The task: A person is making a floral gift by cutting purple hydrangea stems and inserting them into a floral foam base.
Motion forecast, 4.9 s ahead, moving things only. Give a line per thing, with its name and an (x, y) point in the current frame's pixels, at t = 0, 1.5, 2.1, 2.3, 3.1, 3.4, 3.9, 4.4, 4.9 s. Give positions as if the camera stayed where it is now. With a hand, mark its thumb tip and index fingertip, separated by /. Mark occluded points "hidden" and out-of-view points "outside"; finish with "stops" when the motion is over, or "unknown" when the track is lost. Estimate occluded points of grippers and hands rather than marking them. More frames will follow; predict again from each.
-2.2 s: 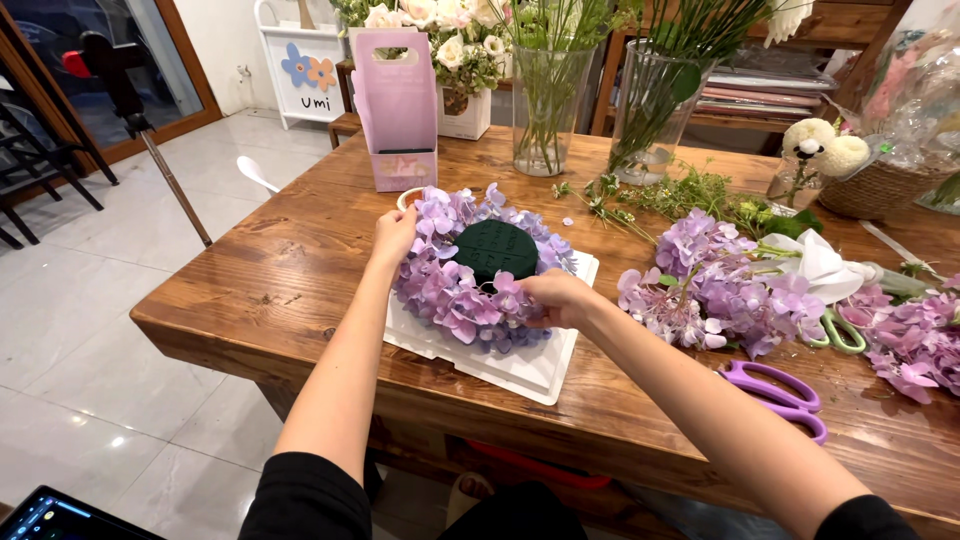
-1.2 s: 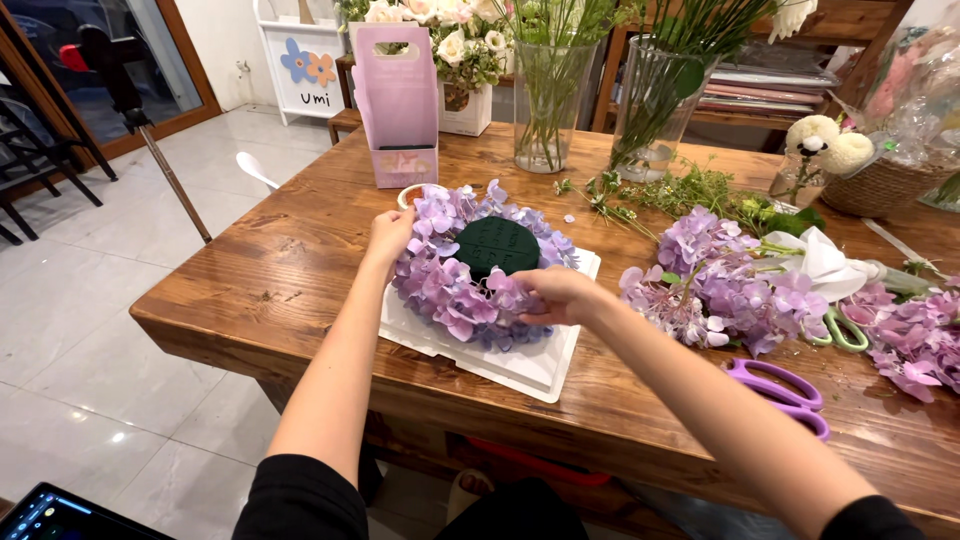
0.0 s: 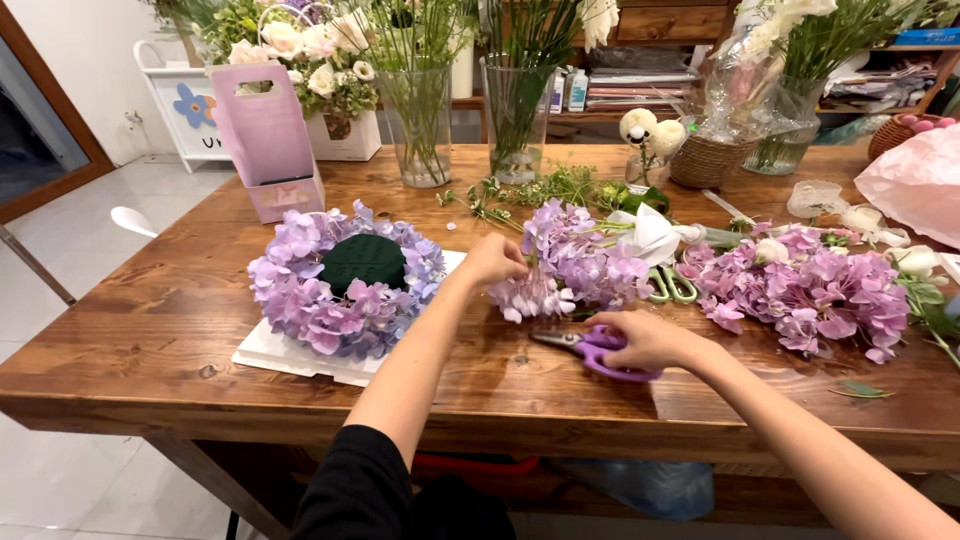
purple-handled scissors: (600, 351) (615, 300) (615, 345) stops
pale purple hydrangea cluster: (533, 294) (543, 289) (526, 294) (541, 293) (564, 310) stops
small pink-purple hydrangea sprig: hidden hidden hidden hidden (492, 276) (468, 269) (433, 285) (419, 301) (413, 300)
left hand: (530, 275)/(530, 269) (544, 260)/(542, 261) (532, 241)/(532, 240) (541, 235)/(542, 236) (498, 240)/(493, 243) (448, 214)/(447, 236) (226, 273)/(230, 274) (289, 273)/(292, 279) (290, 278)/(296, 282)
right hand: (608, 369)/(584, 329) (600, 270)/(593, 292) (602, 352)/(590, 331) (577, 261)/(578, 280) (510, 238)/(513, 231) (464, 245)/(464, 231) (414, 270)/(429, 280) (417, 280)/(430, 286) (410, 282)/(419, 287)

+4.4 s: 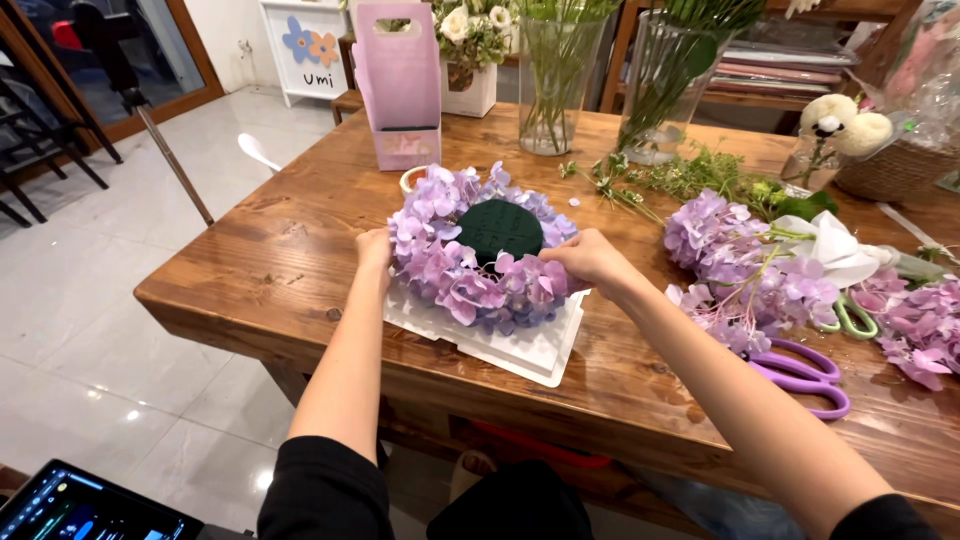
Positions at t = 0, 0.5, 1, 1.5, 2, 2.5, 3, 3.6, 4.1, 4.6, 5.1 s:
small pink-purple hydrangea sprig: (534, 280) (527, 278) (527, 279) (555, 290) (637, 250) (723, 260) (718, 266) (709, 260) (908, 317) (692, 280) (562, 287)
left hand: (397, 226)/(398, 232) (397, 231)/(401, 236) (395, 236)/(402, 238) (395, 236)/(402, 236) (591, 195)/(591, 188) (714, 256)/(709, 255) (727, 229)/(715, 259) (725, 239)/(711, 267) (863, 241)/(820, 206) (609, 178)/(607, 175) (411, 171)/(417, 170)
right hand: (536, 258)/(547, 267) (528, 259)/(536, 266) (541, 263)/(540, 268) (547, 272)/(537, 275) (646, 225)/(636, 218) (733, 223)/(723, 227) (730, 249)/(729, 241) (720, 263)/(724, 258) (913, 297)/(935, 285) (678, 249)/(663, 239) (549, 273)/(543, 276)

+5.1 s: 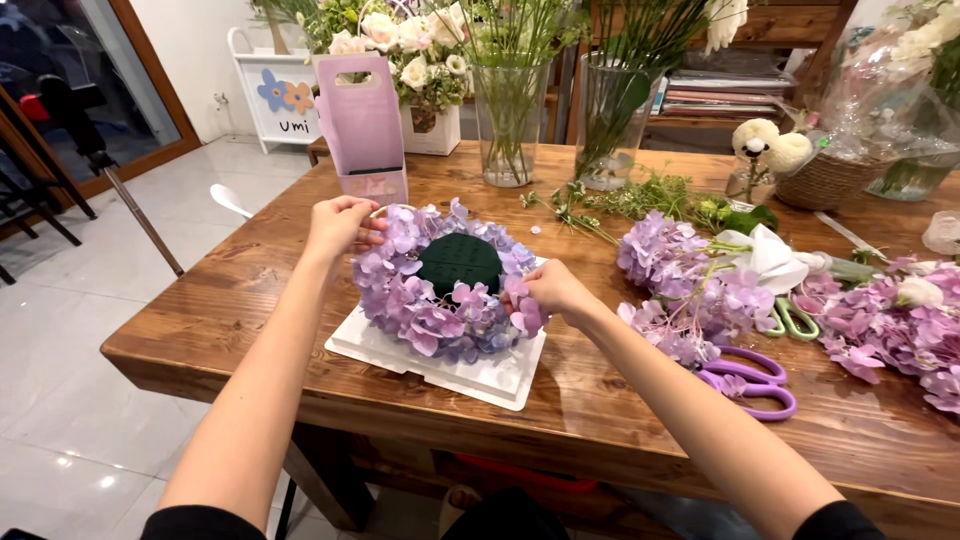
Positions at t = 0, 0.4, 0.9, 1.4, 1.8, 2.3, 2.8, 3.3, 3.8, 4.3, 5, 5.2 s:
purple-handled scissors: (739, 382) (739, 382) (739, 382) (739, 382) (739, 382) (739, 382) (739, 382) (739, 382) (739, 382) (739, 382) (719, 380) (749, 370)
pale purple hydrangea cluster: (670, 332) (670, 332) (670, 332) (670, 332) (670, 332) (670, 332) (670, 332) (670, 332) (670, 332) (670, 332) (650, 318) (639, 298)
small pink-purple hydrangea sprig: (522, 306) (511, 312) (496, 311) (500, 310) (491, 309) (485, 310) (487, 310) (489, 309) (488, 304) stops
left hand: (373, 207)/(379, 206) (382, 209)/(389, 209) (386, 212)/(393, 211) (382, 212)/(390, 212) (356, 213)/(362, 211) (350, 230)/(355, 226) (355, 230)/(360, 226) (358, 234)/(364, 230) (359, 226)/(366, 224) (492, 186)/(498, 185) (652, 296)/(643, 293) (643, 277)/(635, 276)
right hand: (508, 294)/(504, 297) (507, 302)/(501, 302) (497, 300)/(494, 303) (504, 296)/(507, 301) (506, 296)/(501, 302) (505, 297)/(497, 301) (505, 294)/(500, 300) (507, 296)/(504, 304) (503, 290)/(497, 299) (685, 261)/(680, 268) (735, 400)/(708, 351) (748, 398)/(718, 349)

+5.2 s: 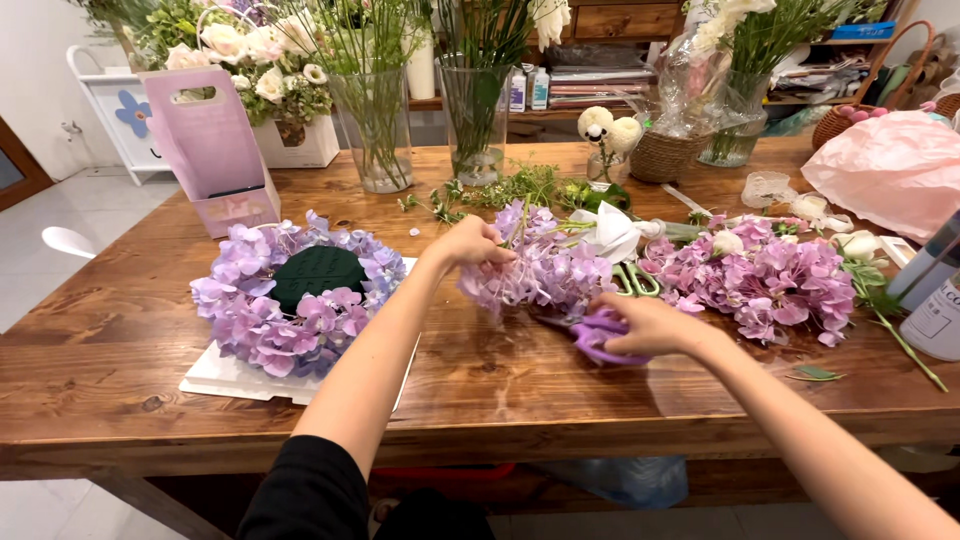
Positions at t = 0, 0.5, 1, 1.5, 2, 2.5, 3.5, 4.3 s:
purple-handled scissors: (598, 333) (617, 313) (618, 312) (613, 318) (631, 338) (650, 337) stops
pale purple hydrangea cluster: (499, 283) (497, 299) (502, 303) (500, 307) (496, 298) (504, 294) (477, 289) (429, 312)
left hand: (513, 262)/(507, 263) (518, 283)/(513, 274) (522, 293)/(521, 282) (519, 297)/(520, 285) (510, 276)/(507, 273) (519, 272)/(515, 268) (362, 190)/(364, 183) (227, 277)/(229, 276)
right hand: (609, 358)/(583, 319) (585, 335)/(597, 302) (586, 334)/(601, 304) (582, 335)/(596, 314) (615, 373)/(615, 321) (536, 265)/(534, 267) (480, 264)/(480, 276) (426, 286)/(430, 289)

